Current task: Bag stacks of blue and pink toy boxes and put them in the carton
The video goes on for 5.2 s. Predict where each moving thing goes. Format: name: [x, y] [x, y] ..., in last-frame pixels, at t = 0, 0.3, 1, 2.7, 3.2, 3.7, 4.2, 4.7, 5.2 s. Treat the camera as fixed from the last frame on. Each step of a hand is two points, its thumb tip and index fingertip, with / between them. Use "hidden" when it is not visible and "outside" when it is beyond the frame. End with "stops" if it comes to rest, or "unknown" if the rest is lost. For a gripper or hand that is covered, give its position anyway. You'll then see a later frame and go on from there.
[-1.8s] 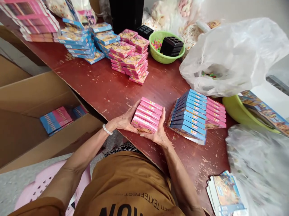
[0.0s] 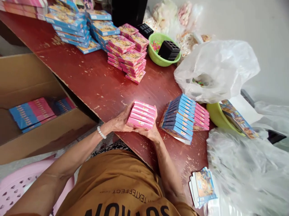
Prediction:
stack of pink toy boxes: [142, 116] [144, 116] [242, 150] hidden [191, 142] [190, 140] [189, 139] [196, 138] [170, 134]
display box of blue and pink toy boxes: [185, 119] [185, 119] [185, 119] [185, 119] [185, 119] [185, 119] [185, 119] [184, 121] [169, 119]
right hand: [133, 133]/[150, 103] [137, 135]/[156, 103] [230, 156]/[227, 148] unknown

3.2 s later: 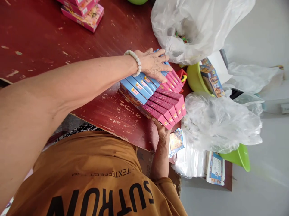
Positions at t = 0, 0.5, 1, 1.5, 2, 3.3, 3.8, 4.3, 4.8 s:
stack of pink toy boxes: [165, 109] [164, 107] [162, 106] [166, 102] [139, 103] stops
display box of blue and pink toy boxes: [151, 87] [151, 87] [151, 87] [156, 85] [135, 84] stops
clear plastic bag: hidden hidden hidden hidden hidden hidden [199, 160] [260, 186] [284, 167]
left hand: [162, 79]/[170, 68] [180, 107]/[188, 87] [166, 92]/[173, 84] [169, 78]/[171, 64] [144, 100]/[156, 80] unknown

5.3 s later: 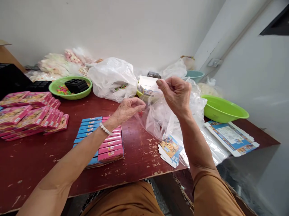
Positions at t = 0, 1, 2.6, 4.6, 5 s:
clear plastic bag: [156, 117] [140, 125] [128, 107] hidden [92, 109]
left hand: [147, 106]/[145, 107] [137, 103]/[136, 86] [117, 95]/[117, 95] unknown
right hand: [156, 79]/[162, 92] [147, 87]/[150, 97] [138, 99]/[146, 106] unknown

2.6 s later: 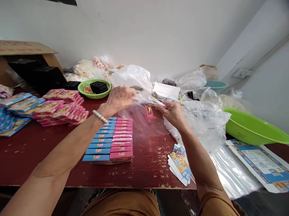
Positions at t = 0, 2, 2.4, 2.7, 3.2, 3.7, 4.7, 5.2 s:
display box of blue and pink toy boxes: [112, 140] [112, 140] [112, 140] [112, 140] [112, 140] [114, 141] [98, 186] [102, 173]
clear plastic bag: [142, 111] hidden [110, 108] [113, 106] [115, 108] [119, 115] [100, 136] [102, 142]

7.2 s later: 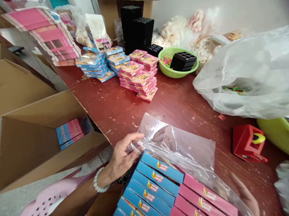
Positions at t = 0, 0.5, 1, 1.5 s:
display box of blue and pink toy boxes: [174, 195] [175, 201] [169, 209] [166, 196]
clear plastic bag: [181, 150] [185, 158] [178, 168] [174, 185]
left hand: [144, 145]/[144, 136] [138, 168]/[154, 152] [124, 174]/[134, 172] [122, 185]/[127, 195]

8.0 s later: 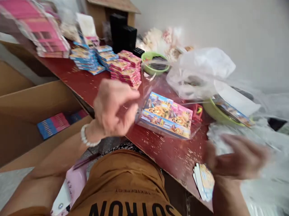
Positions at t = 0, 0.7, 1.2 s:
clear plastic bag: [167, 111] [172, 107] [174, 107]
left hand: [141, 101]/[144, 93] [153, 122]/[154, 125] [153, 125]/[158, 130]

